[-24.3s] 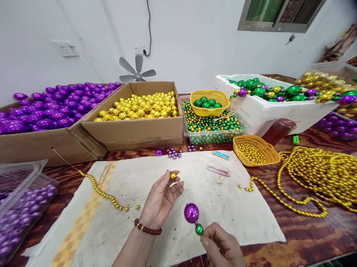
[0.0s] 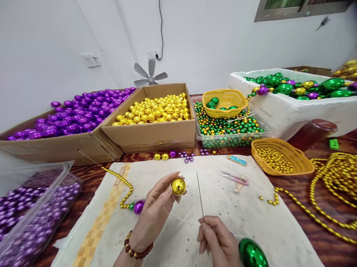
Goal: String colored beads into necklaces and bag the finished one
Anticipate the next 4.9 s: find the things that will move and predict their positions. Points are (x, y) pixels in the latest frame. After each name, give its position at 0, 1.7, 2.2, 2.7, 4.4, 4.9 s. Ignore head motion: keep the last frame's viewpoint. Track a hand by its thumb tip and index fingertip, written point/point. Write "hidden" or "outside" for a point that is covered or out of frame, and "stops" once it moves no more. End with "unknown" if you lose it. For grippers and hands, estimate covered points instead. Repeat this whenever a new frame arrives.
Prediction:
long beading needle: (200, 194) (188, 215) (190, 199) (191, 183) hidden hidden
large gold bead: (178, 187) (174, 182) (183, 193) (194, 202) hidden hidden
left hand: (172, 187)/(177, 175) (170, 184)/(171, 172) (179, 197)/(180, 182) (193, 205)/(191, 188) (227, 123)/(224, 121) (188, 166)/(194, 166)
right hand: (205, 225)/(198, 227) (200, 240)/(194, 245) unknown

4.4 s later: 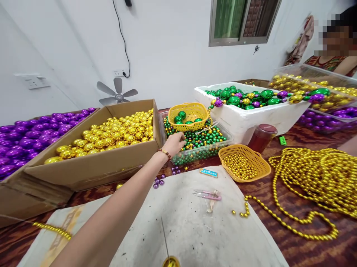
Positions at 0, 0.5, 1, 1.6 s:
long beading needle: hidden hidden (155, 234) (178, 201)
large gold bead: hidden hidden (164, 266) (175, 238)
small green bead: hidden (145, 208) (140, 213) (176, 221)
left hand: (189, 141)/(188, 138) (144, 205)/(152, 201) (139, 209)/(146, 208) (176, 214)/(184, 212)

